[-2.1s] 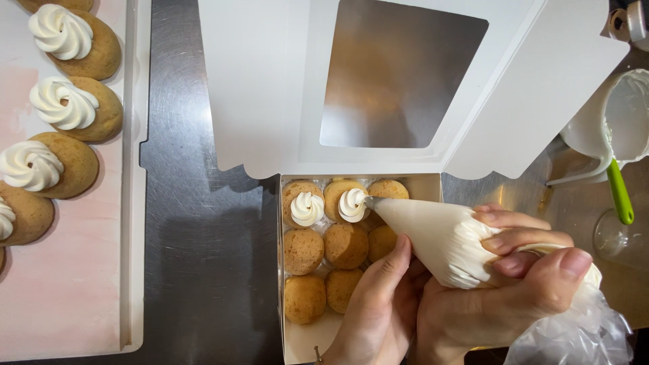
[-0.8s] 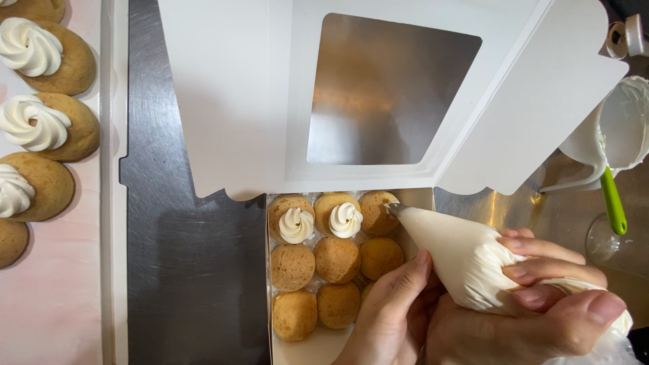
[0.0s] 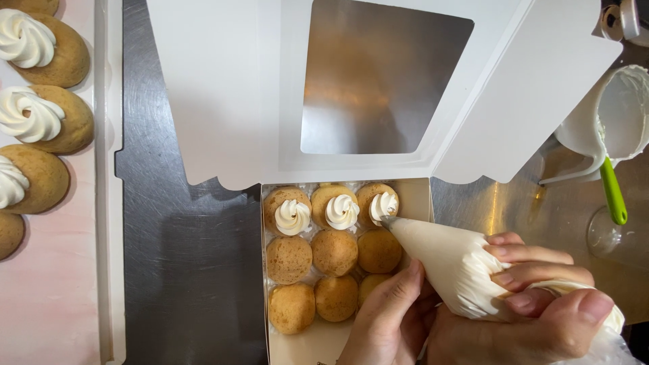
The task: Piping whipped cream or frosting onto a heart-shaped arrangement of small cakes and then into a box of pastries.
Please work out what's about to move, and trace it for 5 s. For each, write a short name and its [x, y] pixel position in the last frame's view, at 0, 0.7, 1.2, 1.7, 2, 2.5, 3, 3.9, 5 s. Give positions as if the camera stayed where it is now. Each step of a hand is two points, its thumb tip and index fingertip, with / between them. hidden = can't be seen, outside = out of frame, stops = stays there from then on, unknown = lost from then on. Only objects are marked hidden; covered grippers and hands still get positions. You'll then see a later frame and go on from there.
piping bag of white cream: [464, 268] [475, 258] [428, 287] [404, 285] [404, 285] [400, 293] [401, 298] [447, 298] [431, 292]
left hand: [411, 261]/[450, 253] [422, 253]/[457, 249] [380, 298]/[400, 259] [357, 286]/[392, 265] [356, 283]/[392, 264] [347, 294]/[388, 268] [355, 298]/[396, 279] [397, 291]/[436, 273] [380, 282]/[418, 267]
right hand: [585, 316]/[512, 305] [608, 316]/[526, 297] outside [518, 343]/[448, 333] [523, 355]/[447, 337] [526, 362]/[443, 344] [525, 355]/[447, 345] outside/[515, 340] outside/[485, 350]

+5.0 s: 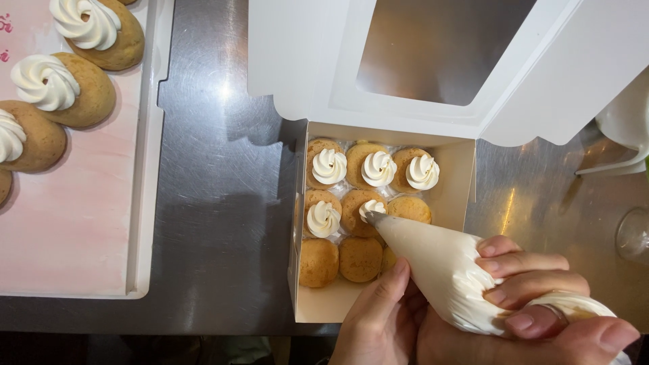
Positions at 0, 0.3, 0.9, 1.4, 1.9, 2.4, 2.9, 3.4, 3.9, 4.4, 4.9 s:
piping bag of white cream: [450, 274] [448, 276] [457, 277] [492, 287] [480, 284] [480, 283] [473, 291] [482, 295] [502, 296] [448, 320] [414, 309]
left hand: [398, 262]/[436, 249] [394, 268]/[433, 254] [405, 265]/[444, 253] [435, 284]/[464, 255] [433, 278]/[471, 269] [433, 275]/[472, 263] [428, 284]/[464, 261] [433, 286]/[475, 273] [448, 293]/[472, 258] unknown
right hand: [604, 359]/[505, 336] [591, 355]/[498, 336] [605, 350]/[512, 337] outside/[574, 358] [604, 334]/[548, 313] [624, 361]/[540, 323] [588, 346]/[538, 331] [571, 338]/[540, 333] [613, 353]/[591, 342] outside/[533, 357] outside

